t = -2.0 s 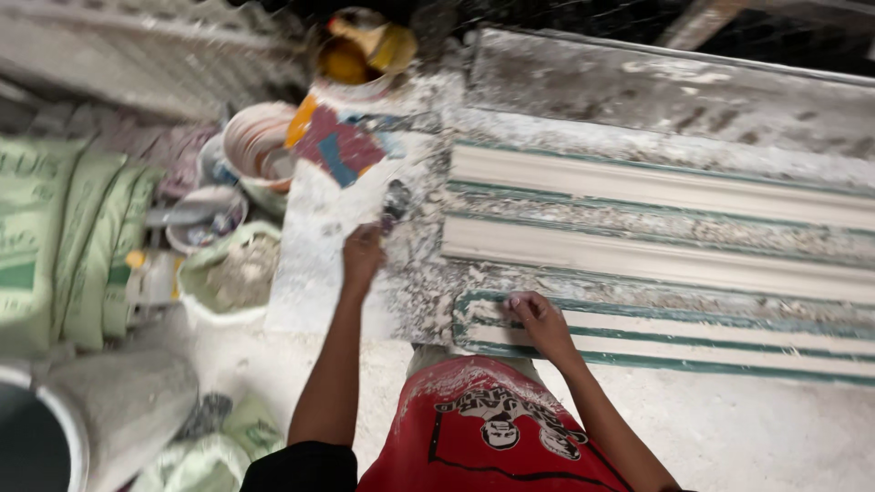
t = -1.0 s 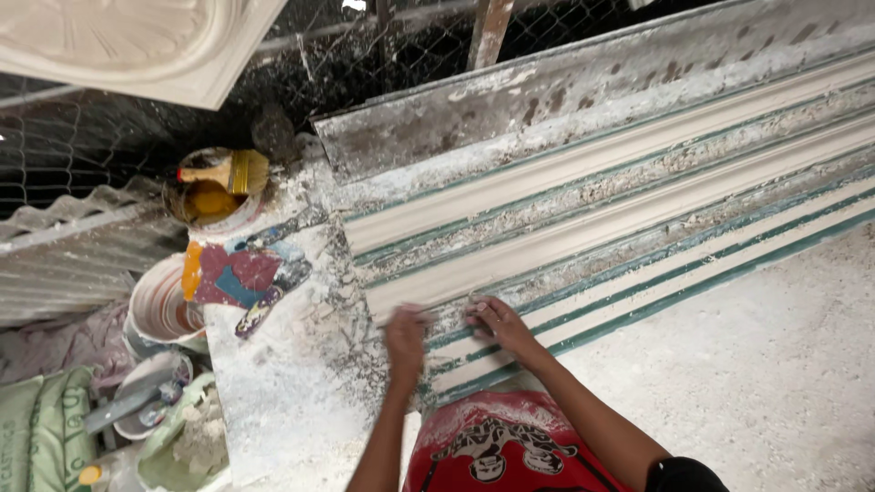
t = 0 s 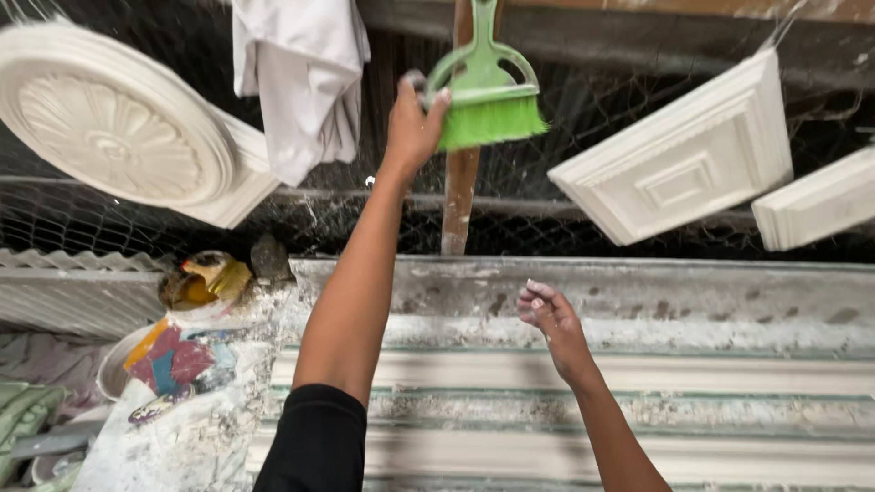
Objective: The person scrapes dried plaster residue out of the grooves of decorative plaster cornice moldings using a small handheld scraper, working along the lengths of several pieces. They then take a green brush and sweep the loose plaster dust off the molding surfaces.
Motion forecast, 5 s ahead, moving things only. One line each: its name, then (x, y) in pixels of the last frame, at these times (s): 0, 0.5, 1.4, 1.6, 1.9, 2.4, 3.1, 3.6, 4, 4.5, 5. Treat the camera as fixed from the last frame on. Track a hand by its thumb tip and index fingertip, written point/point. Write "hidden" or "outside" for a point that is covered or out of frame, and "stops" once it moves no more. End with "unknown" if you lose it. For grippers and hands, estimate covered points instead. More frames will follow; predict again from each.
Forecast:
green hand brush: (484, 98) (497, 250) (185, 442) (282, 413) (290, 415) (358, 408) (274, 377) (287, 349) (319, 348) (329, 346) (406, 345)
left hand: (453, 94)/(432, 81) (467, 283)/(462, 254) (202, 454)/(202, 464) (253, 443)/(252, 451) (263, 432)/(267, 437) (338, 433)/(337, 444) (293, 401)/(284, 378) (275, 369)/(279, 344) (290, 362)/(298, 355) (330, 350)/(347, 342) (401, 350)/(409, 339)
right hand: (538, 303)/(529, 288) (536, 326)/(525, 302) (450, 449)/(449, 440) (432, 449)/(430, 442) (426, 439)/(430, 432) (446, 433)/(456, 422) (449, 429)/(458, 412) (452, 428)/(459, 418) (458, 431)/(464, 419) (477, 420)/(484, 404) (475, 417)/(481, 404)

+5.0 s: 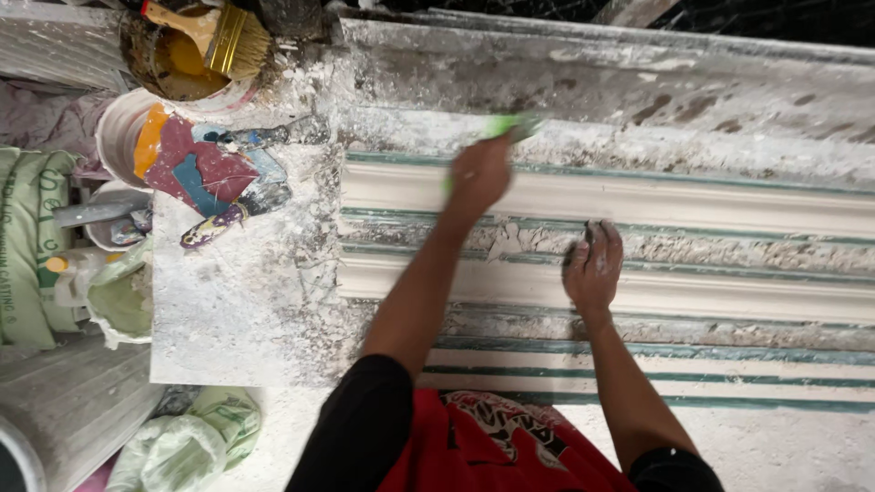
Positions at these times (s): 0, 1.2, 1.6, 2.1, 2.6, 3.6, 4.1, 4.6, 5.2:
green hand brush: (500, 141) (559, 149) (483, 198) (360, 239) (396, 214) (591, 259) (500, 287) (456, 307) (360, 348)
left hand: (495, 148)/(504, 130) (543, 173)/(542, 162) (499, 228)/(490, 191) (373, 238)/(385, 250) (403, 227)/(408, 227) (574, 257)/(551, 226) (504, 296)/(477, 264) (462, 332)/(449, 293) (345, 355)/(322, 324)
right hand: (586, 241)/(590, 224) (583, 241)/(591, 223) (588, 241)/(594, 221) (589, 243)/(593, 222) (582, 239)/(592, 214) (622, 238)/(631, 209) (594, 275)/(586, 270) (567, 308)/(560, 294) (488, 342)/(479, 319)

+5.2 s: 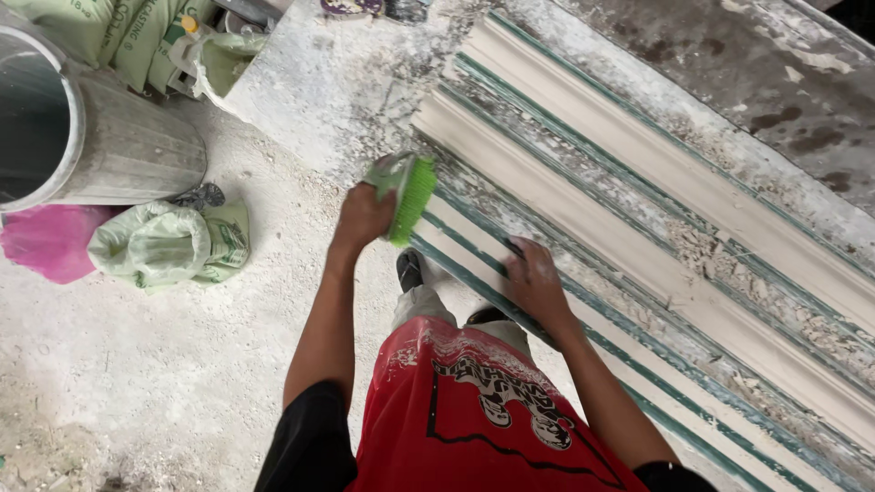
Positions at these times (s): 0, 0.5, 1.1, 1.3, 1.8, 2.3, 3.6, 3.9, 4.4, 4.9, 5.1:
green hand brush: (405, 194) (378, 186) (431, 198) (403, 175) (362, 120) (386, 198) (669, 353) (504, 237) (542, 207) (612, 288) (414, 142)
left hand: (390, 190)/(388, 153) (369, 195)/(363, 164) (419, 203)/(421, 181) (407, 202)/(407, 175) (355, 152)/(368, 125) (345, 206)/(379, 197) (642, 357)/(654, 327) (537, 242)/(526, 226) (538, 221)/(526, 189) (585, 287)/(588, 277) (456, 176)/(458, 181)
right hand: (511, 258)/(514, 238) (446, 206)/(452, 187) (539, 268)/(548, 257) (544, 302)/(547, 305) (500, 276)/(503, 271) (506, 303)/(508, 296) (684, 435)/(627, 410) (671, 438)/(642, 431) (709, 400)/(702, 392) (707, 350)/(715, 338) (715, 365)/(722, 353)

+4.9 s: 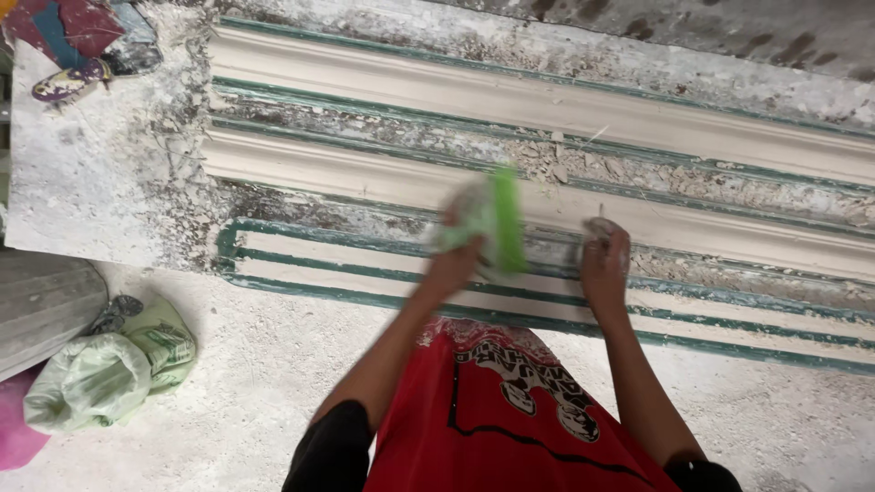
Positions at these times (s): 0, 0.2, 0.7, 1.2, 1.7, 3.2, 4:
green hand brush: (492, 221) (229, 177) (431, 144) (588, 195) (474, 140) (657, 83) (698, 83)
left hand: (466, 234)/(469, 221) (292, 190)/(303, 190) (411, 170)/(378, 141) (569, 191)/(562, 146) (482, 152)/(448, 127) (645, 61)/(624, 23) (689, 72)/(671, 43)
right hand: (594, 240)/(597, 225) (606, 250)/(610, 235) (611, 218)/(621, 205) (629, 194)/(639, 182) (646, 187)/(659, 172) (650, 200)/(671, 181) (771, 192)/(792, 168)

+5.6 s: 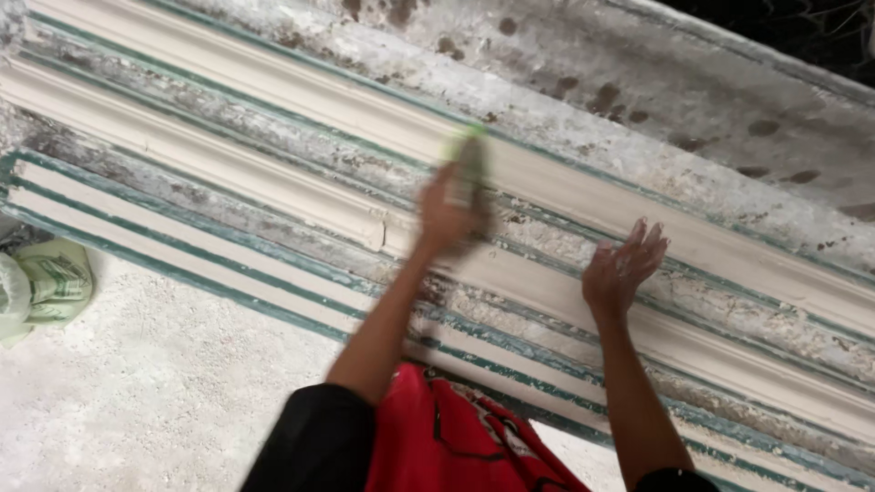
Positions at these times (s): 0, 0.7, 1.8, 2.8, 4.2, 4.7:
green hand brush: (469, 175) (499, 249) (384, 250) (323, 268) (649, 401) (592, 371)
left hand: (465, 180)/(458, 138) (506, 227)/(497, 210) (381, 253)/(367, 222) (321, 282)/(315, 230) (638, 410)/(646, 369) (601, 353)/(585, 311)
right hand: (610, 242)/(640, 222) (577, 261)/(595, 238) (554, 312)/(557, 300) (580, 436)/(594, 434) (687, 441)/(635, 429) (669, 414)/(657, 402)

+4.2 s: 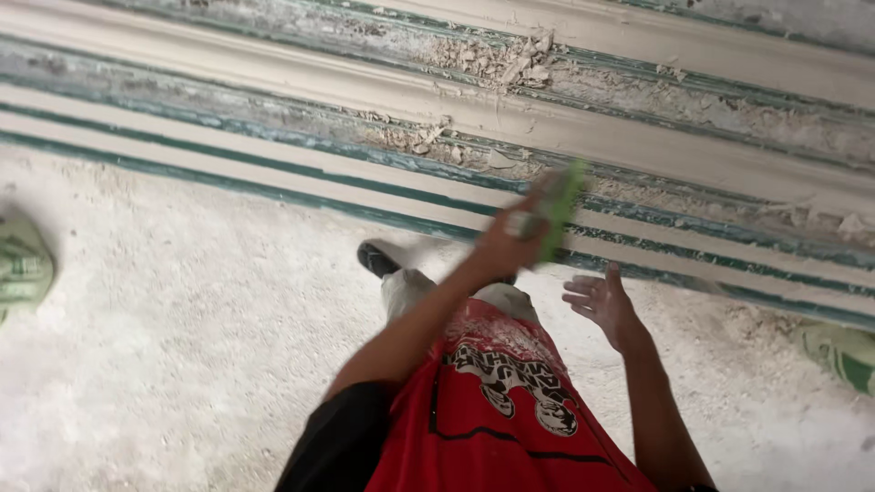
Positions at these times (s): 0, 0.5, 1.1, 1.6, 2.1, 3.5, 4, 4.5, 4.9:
green hand brush: (554, 212) (491, 191) (456, 180) (303, 134) (343, 78) (363, 46) (307, 14) outside (593, 42)
left hand: (542, 221)/(548, 183) (493, 166)/(472, 128) (453, 173)/(441, 133) (289, 123)/(256, 93) (332, 100)/(293, 53) (356, 38)/(317, 2) (308, 11)/outside outside (571, 26)/(562, 4)
right hand: (616, 267)/(575, 278) (583, 230)/(575, 227) (594, 211)/(598, 202) (598, 209)/(599, 212) (627, 168)/(633, 154) (623, 124)/(644, 103) (624, 128)/(649, 108) stops

